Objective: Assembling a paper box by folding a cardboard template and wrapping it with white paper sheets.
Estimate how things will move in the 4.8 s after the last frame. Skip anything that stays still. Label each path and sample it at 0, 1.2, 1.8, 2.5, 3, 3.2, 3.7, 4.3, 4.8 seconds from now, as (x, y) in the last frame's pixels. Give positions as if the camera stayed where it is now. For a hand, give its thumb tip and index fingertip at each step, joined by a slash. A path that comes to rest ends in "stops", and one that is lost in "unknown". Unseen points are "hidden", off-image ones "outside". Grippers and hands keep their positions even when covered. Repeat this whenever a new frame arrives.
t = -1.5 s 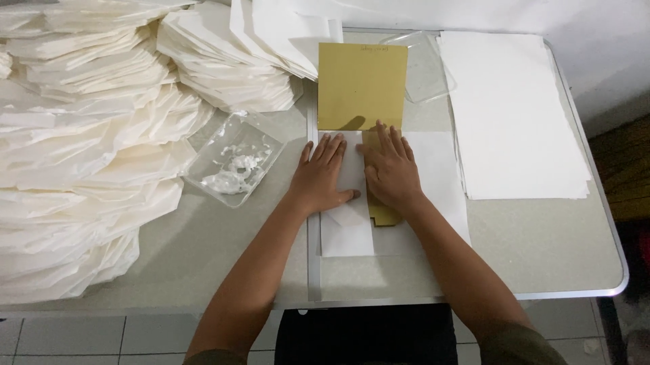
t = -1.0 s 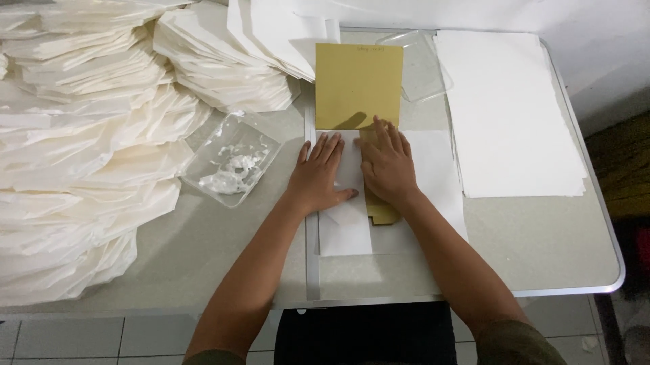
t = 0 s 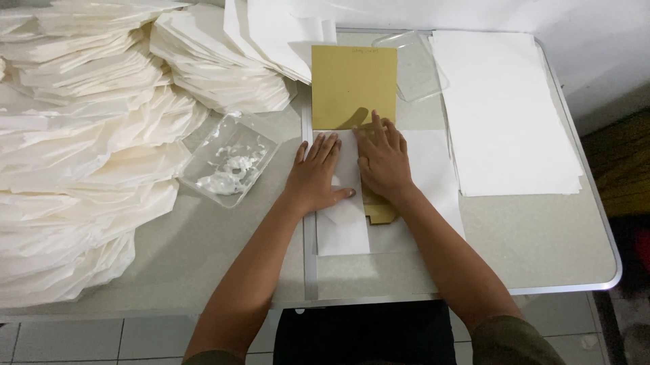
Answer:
left hand: (353, 193)/(339, 145) (351, 193)/(339, 144) (352, 194)/(339, 143) (355, 194)/(339, 143) (356, 193)/(339, 143) (356, 194)/(339, 143) (355, 194)/(339, 143) (354, 193)/(338, 144) (343, 179)/(341, 145)
right hand: (366, 156)/(353, 132) (371, 161)/(358, 150) (372, 164)/(356, 154) (372, 171)/(355, 161) (374, 171)/(360, 161) (372, 172)/(359, 165) (370, 169)/(356, 156) (378, 163)/(357, 155) (279, 184)/(248, 164)

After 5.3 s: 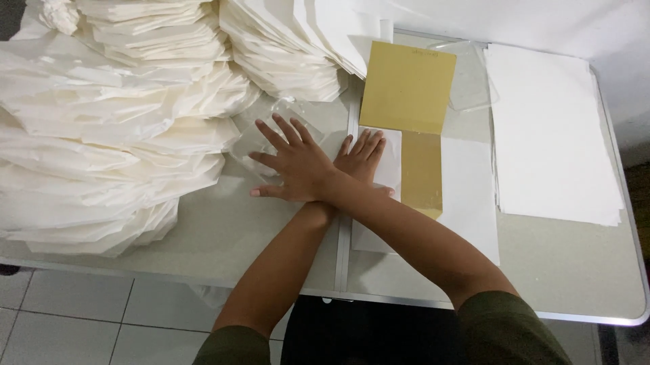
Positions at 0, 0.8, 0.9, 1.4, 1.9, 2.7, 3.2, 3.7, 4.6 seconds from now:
left hand: (390, 190)/(385, 142) (390, 192)/(383, 141) (388, 186)/(384, 143) (397, 192)/(386, 141) (395, 192)/(386, 142) (391, 189)/(393, 158) stops
right hand: (252, 192)/(250, 157) (269, 176)/(262, 140) (317, 154)/(296, 135) (424, 207)/(404, 198) (393, 240)/(398, 220) (388, 250)/(397, 232) (383, 262)/(399, 238) (384, 273)/(401, 239) (370, 279)/(401, 235)

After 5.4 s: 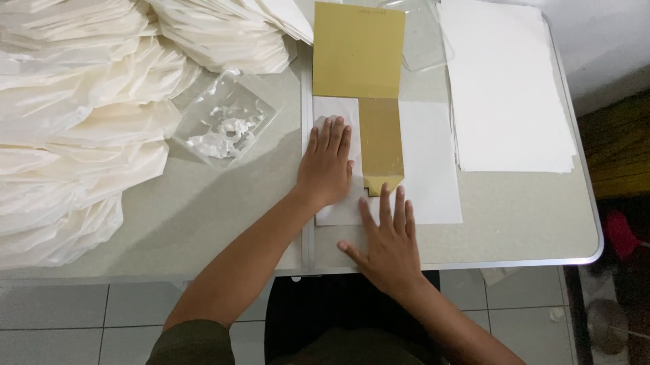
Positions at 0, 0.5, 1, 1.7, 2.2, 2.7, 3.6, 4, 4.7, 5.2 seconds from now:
white paper sheet: (407, 165) (407, 164) (407, 165) (406, 164) (407, 166) (410, 161) (359, 161) stops
left hand: (351, 161)/(349, 130) (351, 161)/(349, 129) (352, 160)/(349, 127) (350, 160)/(349, 129) (349, 161)/(348, 130) (351, 159)/(349, 130) (350, 158)/(348, 128) (351, 160)/(348, 129) (355, 161)/(346, 126) (353, 165)/(350, 116)
right hand: (333, 243)/(362, 201) (329, 227)/(360, 183) (333, 235)/(359, 189) (328, 255)/(356, 209) (419, 179)/(474, 142) (439, 153)/(466, 104) (365, 163)/(364, 120) (358, 167)/(357, 123) (361, 174)/(359, 124) (356, 147)/(392, 96)

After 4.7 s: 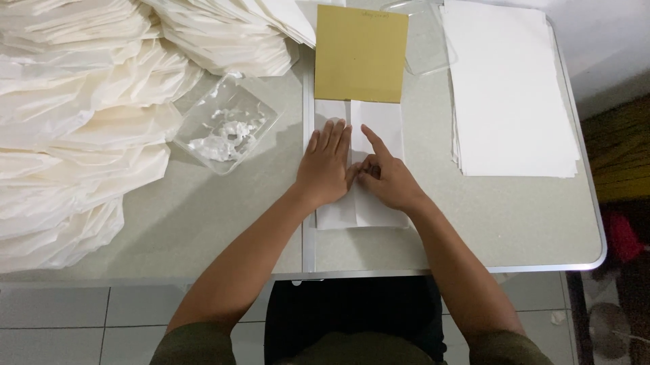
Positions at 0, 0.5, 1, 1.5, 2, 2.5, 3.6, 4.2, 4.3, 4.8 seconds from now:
right hand: (363, 178)/(362, 128) (358, 150)/(396, 100) (348, 102)/(404, 52) (346, 126)/(392, 76) (356, 132)/(392, 85) (356, 185)/(387, 137) (349, 208)/(376, 152) (347, 236)/(371, 178) (347, 239)/(372, 181) (367, 275)/(396, 205)

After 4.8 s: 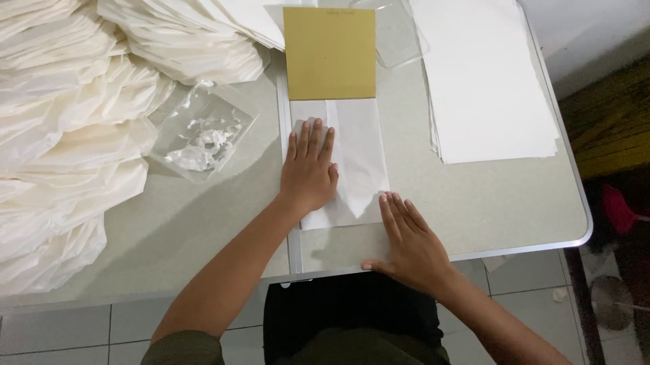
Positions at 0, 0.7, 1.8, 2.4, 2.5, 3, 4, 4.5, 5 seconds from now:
yellow cardboard template: (331, 55) (331, 55) (331, 55) (337, 59) (340, 96) (348, 120) (363, 99) (349, 87) (311, 73)
white paper sheet: (341, 162) (342, 164) (347, 165) (346, 166) (347, 168) (352, 194) (360, 192) (356, 183) (350, 155)
left hand: (333, 164)/(331, 131) (336, 164)/(330, 131) (348, 164)/(319, 123) (347, 168)/(319, 126) (346, 168)/(320, 128) (282, 146)/(283, 123) (328, 155)/(305, 99) (319, 142)/(294, 89) (300, 125)/(280, 92)
right hand: (354, 271)/(378, 198) (346, 137)/(343, 107) (374, 132)/(380, 96) (387, 91)/(408, 53) (384, 101)/(406, 60) (382, 128)/(389, 91) (392, 120)/(449, 70) (390, 120)/(426, 79) (363, 174)/(380, 113)

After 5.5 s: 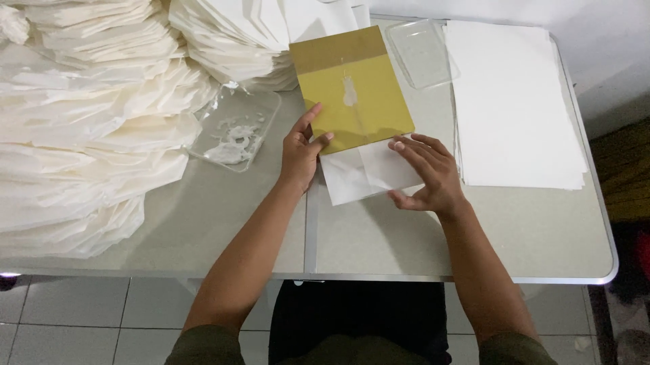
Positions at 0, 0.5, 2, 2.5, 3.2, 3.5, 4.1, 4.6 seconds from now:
yellow cardboard template: (350, 91) (349, 91) (379, 146) (383, 143) (376, 130) (375, 128) (379, 124) (379, 124)
white paper sheet: (371, 170) (368, 169) (377, 219) (378, 214) (380, 206) stops
left hand: (332, 135)/(317, 103) (329, 135)/(316, 106) (351, 188)/(346, 155) (379, 240)/(362, 180) (365, 185)/(362, 178) (366, 176)/(358, 180) (366, 169)/(359, 177) (367, 169)/(361, 179)
right hand: (384, 193)/(392, 147) (384, 187)/(385, 152) (405, 218)/(400, 194) (404, 210)/(397, 180) (395, 178)/(413, 154) (396, 175)/(412, 151) (393, 181)/(414, 149) (388, 162)/(391, 126)

